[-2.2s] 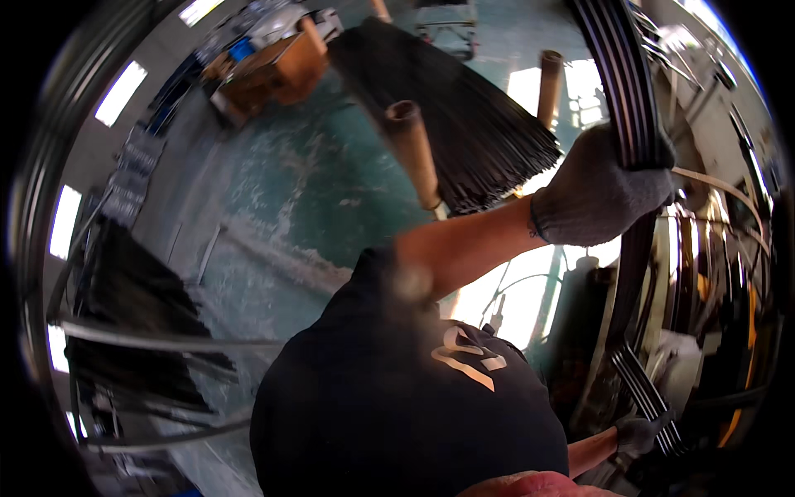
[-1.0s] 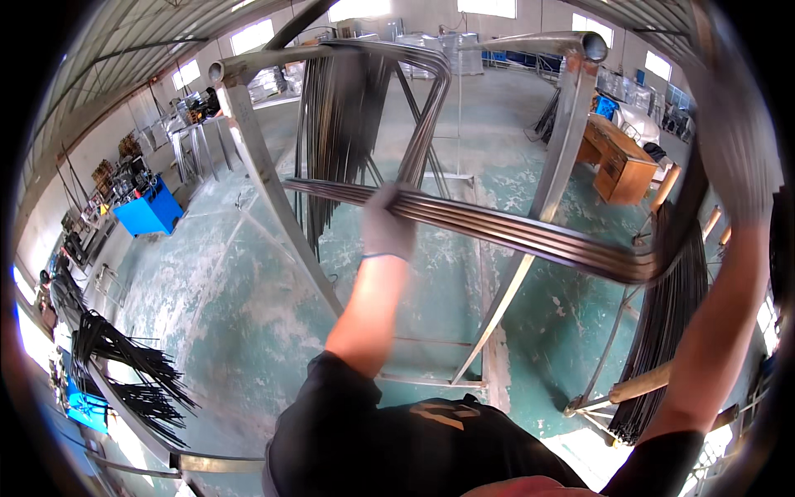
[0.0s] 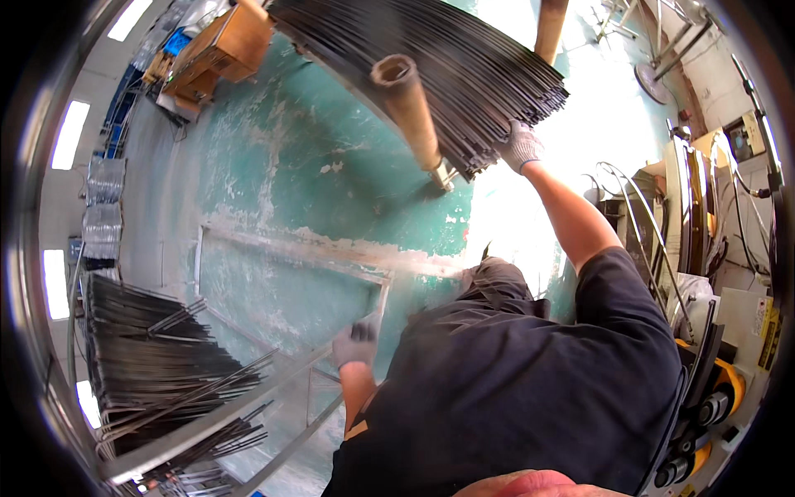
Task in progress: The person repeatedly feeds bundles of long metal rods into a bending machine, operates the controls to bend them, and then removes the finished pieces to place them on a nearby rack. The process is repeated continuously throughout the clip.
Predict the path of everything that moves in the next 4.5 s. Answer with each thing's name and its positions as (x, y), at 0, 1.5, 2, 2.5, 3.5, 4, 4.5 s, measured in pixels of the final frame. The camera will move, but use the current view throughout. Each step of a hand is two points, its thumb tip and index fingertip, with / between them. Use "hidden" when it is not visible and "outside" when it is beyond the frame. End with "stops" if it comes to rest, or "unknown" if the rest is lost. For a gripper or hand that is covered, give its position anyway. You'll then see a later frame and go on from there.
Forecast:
bundle of long metal rods: hidden hidden hidden (485, 71) (562, 163) (680, 303) (700, 348)
left hand: (339, 324)/(343, 321) (432, 62)/(434, 56) (483, 103)/(482, 104) (483, 89)/(486, 92) (561, 43)/(567, 45) (730, 179)/(734, 182) (724, 164)/(727, 176)
right hand: (495, 142)/(512, 121) (507, 111)/(511, 116) (504, 95)/(516, 108) (551, 145)/(564, 152) (595, 382)/(598, 384) (624, 415)/(628, 409) (650, 453)/(649, 455)

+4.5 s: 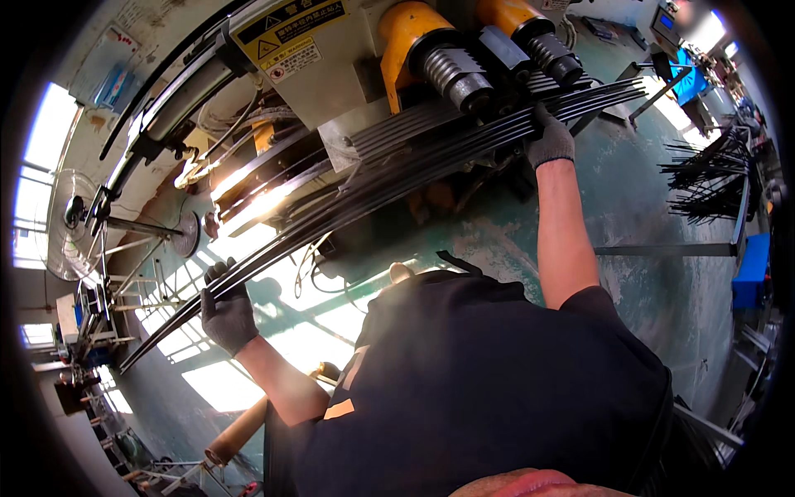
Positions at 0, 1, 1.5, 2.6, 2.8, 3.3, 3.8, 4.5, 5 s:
bundle of long metal rods: (404, 178) (418, 153) (419, 158) (431, 143) (410, 143) (398, 144) (391, 139) (434, 135) (475, 176)
left hand: (207, 287)/(211, 270) (263, 192)/(272, 183) (271, 185)/(281, 175) (270, 203)/(278, 195) (205, 252)/(213, 233) (167, 282)/(170, 271) (178, 278)/(179, 274) (156, 298)/(167, 281) (288, 268)/(303, 258)
right hand: (540, 104)/(540, 98) (508, 93)/(517, 104) (516, 86)/(510, 95) (494, 174)/(494, 169) (495, 193)/(493, 201) (482, 257)/(489, 264) (465, 236)/(470, 247) (461, 247)/(469, 252) (487, 207)/(489, 201)

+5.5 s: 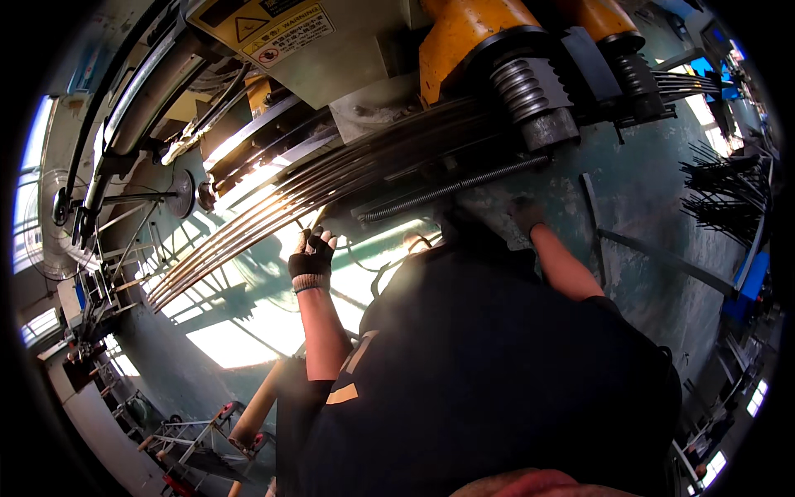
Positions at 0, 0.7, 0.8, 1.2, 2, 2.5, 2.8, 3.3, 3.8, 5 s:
bundle of long metal rods: (466, 128) (450, 103) (448, 101) (444, 91) (514, 73) (519, 72) (520, 71) (519, 69) (516, 67) (512, 93)
left hand: (298, 236)/(310, 230) (249, 238)/(261, 220) (232, 245)/(243, 215) (127, 271)/(139, 215) unknown
right hand: (510, 209)/(513, 207) (581, 140)/(582, 130) (596, 124)/(594, 111) (606, 93)/(591, 81) (554, 89)/(564, 63) (556, 84)/(570, 61) (572, 70)/(570, 66) (569, 76)/(569, 57) (578, 72)/(568, 61) (552, 97)/(537, 91)

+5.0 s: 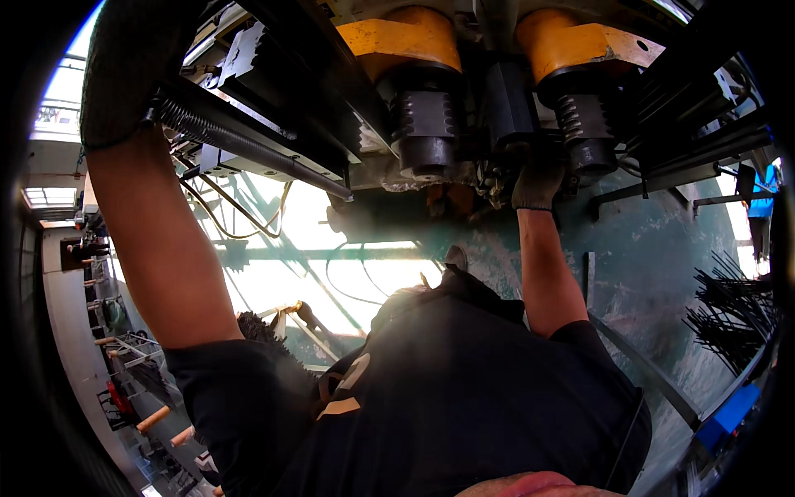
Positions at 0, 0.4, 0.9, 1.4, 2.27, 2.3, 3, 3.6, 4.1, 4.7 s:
bundle of long metal rods: (512, 143) (511, 154) (435, 318) (338, 399) outside outside hidden hidden hidden hidden
right hand: (532, 149)/(518, 140) (530, 142)/(528, 130) (525, 199)/(531, 181) (307, 278)/(312, 264) outside outside outside (294, 376)/(283, 359) (273, 354)/(274, 332) (279, 374)/(264, 356)

